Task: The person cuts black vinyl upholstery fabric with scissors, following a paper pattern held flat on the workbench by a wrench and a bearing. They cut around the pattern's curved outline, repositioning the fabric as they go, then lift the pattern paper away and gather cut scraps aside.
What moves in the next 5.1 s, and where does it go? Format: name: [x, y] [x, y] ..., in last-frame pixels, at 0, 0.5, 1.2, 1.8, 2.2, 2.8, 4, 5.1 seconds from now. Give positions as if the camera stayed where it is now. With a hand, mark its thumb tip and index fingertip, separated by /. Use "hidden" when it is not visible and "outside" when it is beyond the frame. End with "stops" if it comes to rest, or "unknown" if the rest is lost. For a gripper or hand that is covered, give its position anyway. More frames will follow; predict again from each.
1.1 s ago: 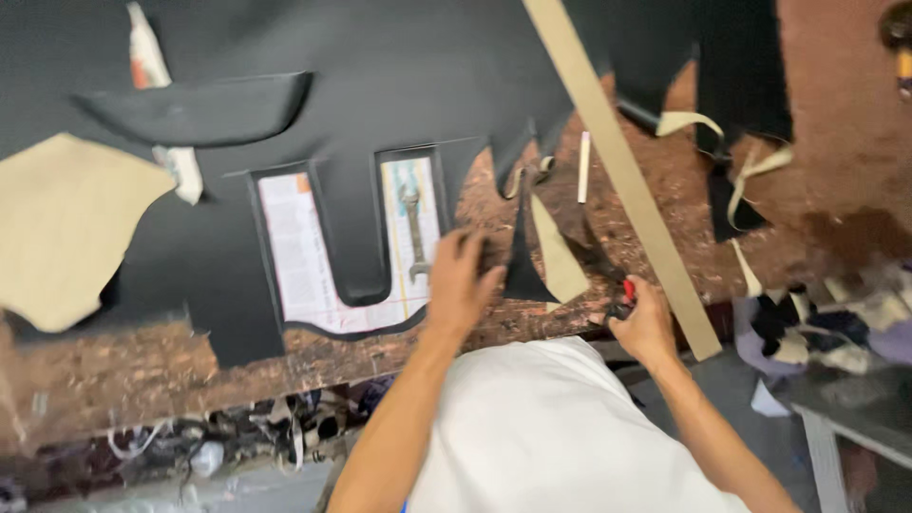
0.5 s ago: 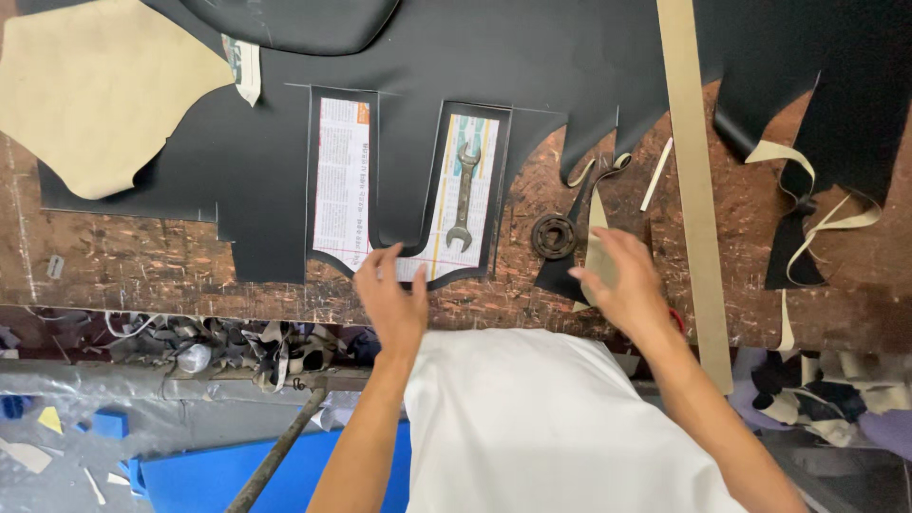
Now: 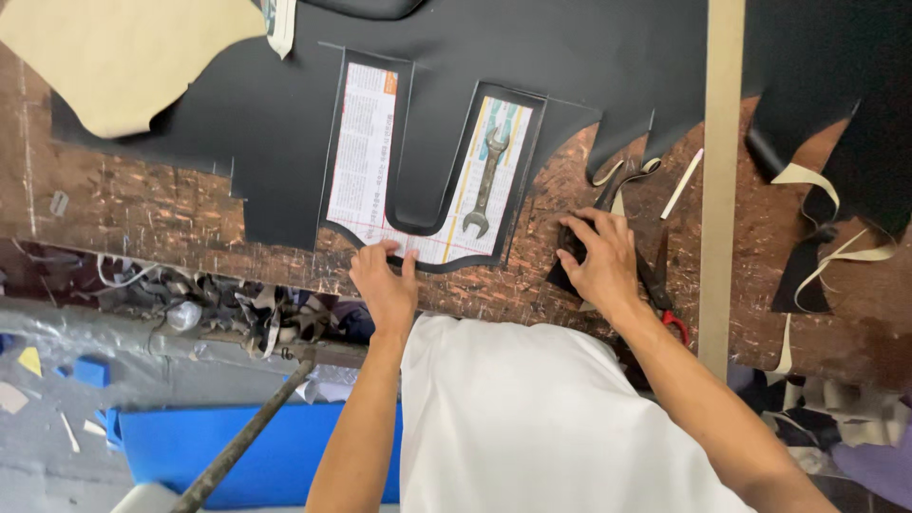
U-shaped paper pattern: [399, 242] [405, 250] [359, 228] [257, 205] [239, 202] [239, 193] [240, 198] outside
steel open-end wrench: [486, 182] [487, 178] [573, 187] stops
white marking pencil: [681, 184] [681, 184] [690, 168] [551, 209] [428, 259] [419, 266] [515, 247] [690, 424]
left hand: [419, 249]/[397, 241] [416, 241]/[408, 244] [358, 195]/[345, 201] [374, 230]/[384, 217] [394, 253]/[401, 220] [386, 251]/[402, 220] [386, 250]/[402, 218] [802, 407]/[825, 387]
right hand: [562, 256]/[565, 222] [465, 181]/[495, 157] [641, 161]/[673, 156] [525, 220]/[525, 198] [402, 265]/[398, 242] [391, 268]/[385, 250] [492, 251]/[493, 233] [703, 422]/[707, 414]

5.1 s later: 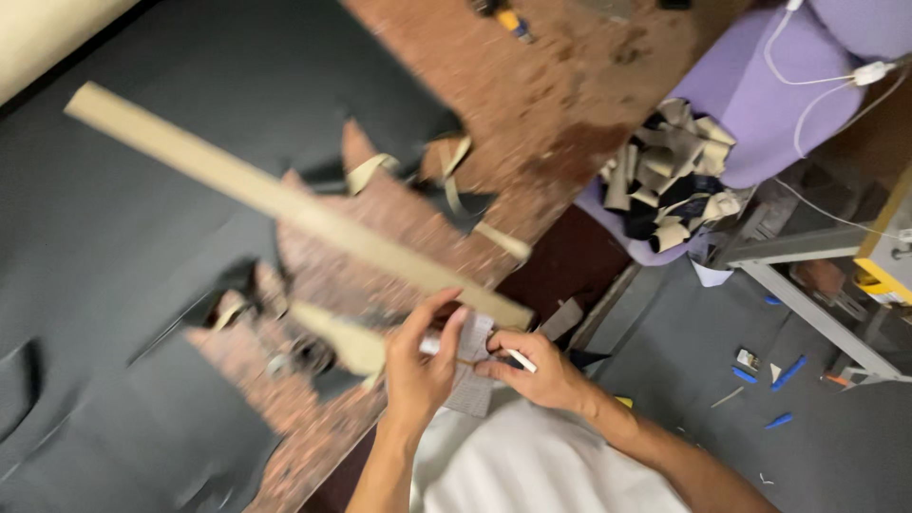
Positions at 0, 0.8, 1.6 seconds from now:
U-shaped paper pattern: [467, 359] [553, 152] hidden
white marking pencil: [519, 358] [587, 115] hidden
left hand: [461, 316]/[455, 289] [572, 209]/[565, 205] [547, 167]/[526, 169]
right hand: [481, 371]/[482, 360] [556, 112]/[563, 120] unknown

